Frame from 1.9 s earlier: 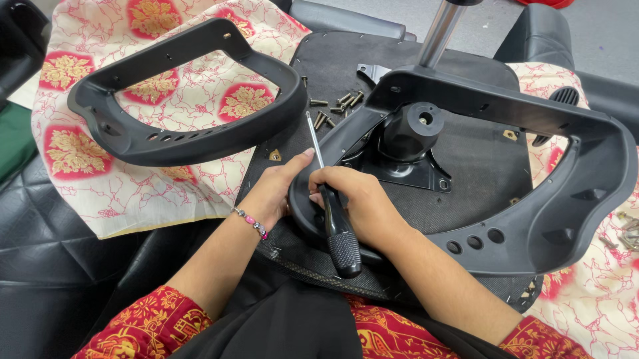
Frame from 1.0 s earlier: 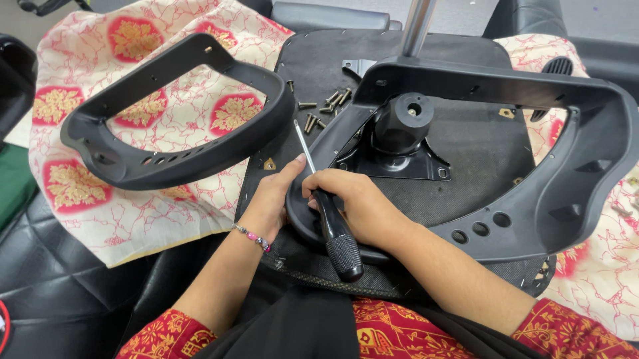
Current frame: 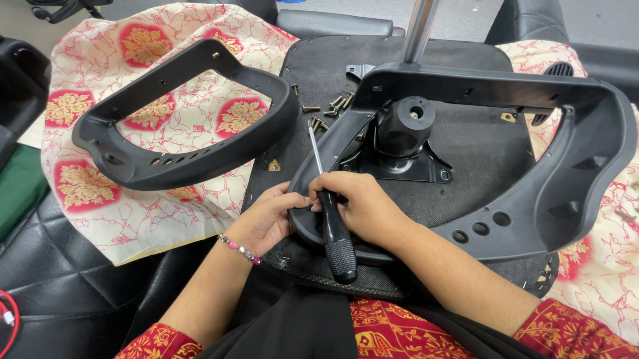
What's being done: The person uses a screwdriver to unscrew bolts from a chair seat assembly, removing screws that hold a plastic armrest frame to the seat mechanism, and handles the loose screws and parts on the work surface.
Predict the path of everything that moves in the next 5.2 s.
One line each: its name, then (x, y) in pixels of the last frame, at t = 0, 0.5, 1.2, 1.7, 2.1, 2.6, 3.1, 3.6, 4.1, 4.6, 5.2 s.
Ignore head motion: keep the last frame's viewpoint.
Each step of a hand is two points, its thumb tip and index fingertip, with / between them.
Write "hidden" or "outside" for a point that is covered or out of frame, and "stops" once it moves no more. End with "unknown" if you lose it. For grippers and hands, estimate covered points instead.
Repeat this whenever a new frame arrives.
black-handled screwdriver: (330, 214) (331, 220) (332, 214) (358, 194) (390, 159) (350, 151) (344, 157) (349, 163) (330, 141) (346, 139) (376, 138)
left hand: (306, 198)/(314, 189) (308, 204)/(315, 190) (310, 209)/(315, 193) (311, 213)/(314, 195) (311, 213)/(312, 199) (309, 209)/(314, 194) (309, 213)/(316, 193) (303, 211)/(311, 190) (305, 208)/(312, 191) stops
right hand: (323, 206)/(314, 194) (317, 208)/(313, 194) (319, 203)/(312, 186) (318, 188)/(323, 169) (343, 171)/(349, 170) (320, 185)/(335, 170) (323, 190)/(331, 166) (324, 190)/(328, 173) (322, 183)/(331, 165) (329, 183)/(336, 154) (326, 187)/(332, 177)

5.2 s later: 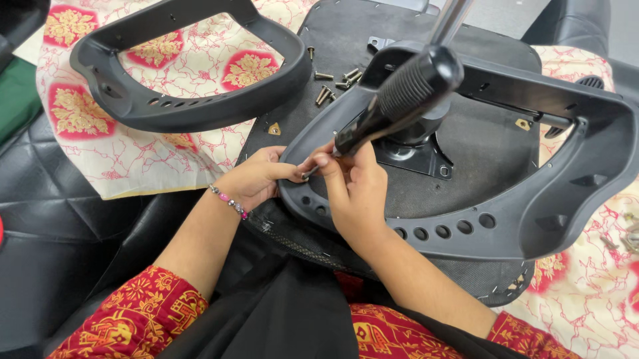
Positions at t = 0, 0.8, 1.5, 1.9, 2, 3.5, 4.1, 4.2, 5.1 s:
black-handled screwdriver: (379, 116) (328, 112) (336, 122) (333, 124) (332, 124) (307, 130) (285, 131) (284, 127) (282, 119)
black plastic armrest frame: (509, 206) (504, 211) (498, 207) (499, 203) (499, 203) (494, 212) stops
left hand: (301, 175)/(308, 158) (304, 166)/(310, 157) (300, 170)/(309, 157) (299, 169)/(305, 158) (298, 168)/(307, 157) (298, 174)/(307, 159) (303, 163)/(307, 161) stops
right hand: (321, 156)/(329, 148) (308, 153)/(320, 144) (316, 146)/(328, 133) (313, 147)/(327, 135) (312, 148)/(325, 137) (314, 150)/(326, 138) (299, 154)/(314, 147) stops

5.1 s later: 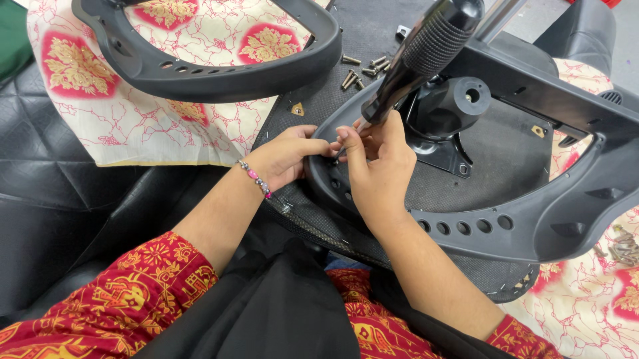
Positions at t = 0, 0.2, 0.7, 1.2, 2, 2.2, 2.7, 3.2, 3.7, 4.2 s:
black-handled screwdriver: (401, 80) (406, 77) (414, 81) (424, 82) (399, 164) (398, 164) (408, 172) stops
left hand: (334, 144)/(338, 140) (328, 157)/(338, 143) (334, 169)/(336, 144) (335, 166)/(335, 144) (333, 167)/(334, 139) (334, 166)/(335, 138) (333, 168)/(333, 137) (331, 170)/(332, 135) (332, 166)/(333, 137) (329, 158)/(337, 141)
right hand: (344, 126)/(361, 124) (346, 124)/(361, 121) (350, 121)/(363, 117) (385, 130)/(392, 130) (432, 190)/(435, 177) (426, 188)/(428, 173) (386, 171)/(390, 162) (334, 174)/(335, 163) (334, 175)/(335, 166) (334, 169)/(335, 163)

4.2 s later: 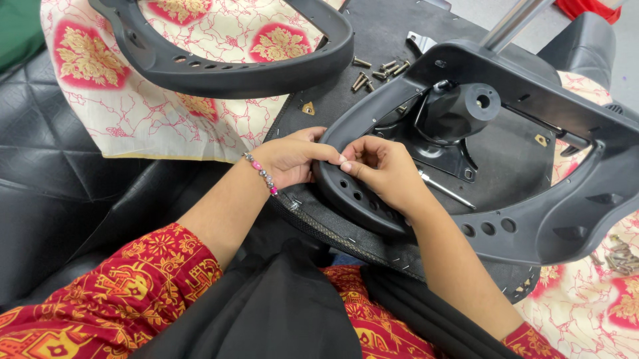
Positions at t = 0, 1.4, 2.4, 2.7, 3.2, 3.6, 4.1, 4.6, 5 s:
black-handled screwdriver: (421, 176) (421, 176) (421, 176) (421, 176) (421, 176) (421, 176) (421, 176) (407, 153) (409, 154)
black plastic armrest frame: (532, 213) (533, 210) (523, 211) (522, 210) (518, 206) (518, 208) (517, 207) (524, 206) (529, 209)
left hand: (338, 156)/(345, 141) (344, 137)/(342, 143) (343, 138)/(339, 144) (342, 138)/(338, 145) (337, 156)/(338, 146) (334, 164)/(338, 144) (338, 160)/(339, 148) stops
right hand: (342, 167)/(343, 161) (338, 161)/(347, 161) (340, 159)/(343, 161) (338, 163)/(348, 163) (340, 164)/(350, 168) (343, 167)/(349, 170) (345, 163)/(347, 169) (404, 169)/(410, 147) (410, 169)/(416, 154)

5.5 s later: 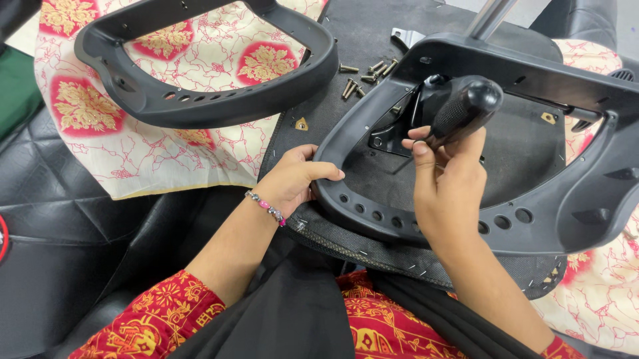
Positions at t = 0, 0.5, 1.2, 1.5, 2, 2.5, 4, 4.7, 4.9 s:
black-handled screwdriver: (449, 125) (458, 128) (458, 142) (456, 140) (459, 138) (444, 142) (347, 108) (384, 97) (381, 99)
left hand: (339, 173)/(337, 158) (339, 173)/(336, 158) (339, 175)/(337, 161) (338, 173)/(339, 163) (322, 141)/(338, 161) (324, 141)/(338, 162) (338, 167)/(338, 160) stops
right hand: (421, 140)/(443, 124) (418, 147)/(434, 127) (395, 150)/(422, 134) (396, 149)/(421, 132) (397, 149)/(421, 133) (386, 155)/(408, 136) (336, 131)/(345, 122) (345, 118)/(362, 104) (338, 124)/(356, 107)

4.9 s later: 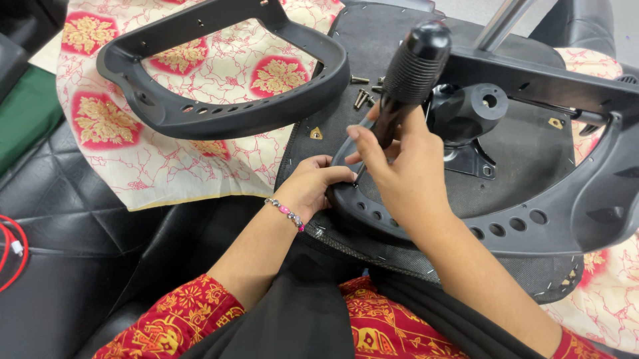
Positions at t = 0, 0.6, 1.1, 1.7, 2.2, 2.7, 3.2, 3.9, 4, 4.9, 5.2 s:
black-handled screwdriver: (397, 105) (399, 112) (403, 108) (394, 104) (384, 116) (394, 110) (397, 114) (398, 108) (397, 106) (391, 105) (373, 105)
right hand: (354, 129)/(371, 113) (374, 145)/(379, 121) (365, 133)/(368, 121) (360, 133)/(368, 125) (343, 152)/(365, 110) (373, 145)/(361, 134) (358, 135)/(369, 127) (384, 139)/(369, 112) (378, 138)/(367, 94) (354, 126)/(360, 117) (359, 135)/(338, 131)

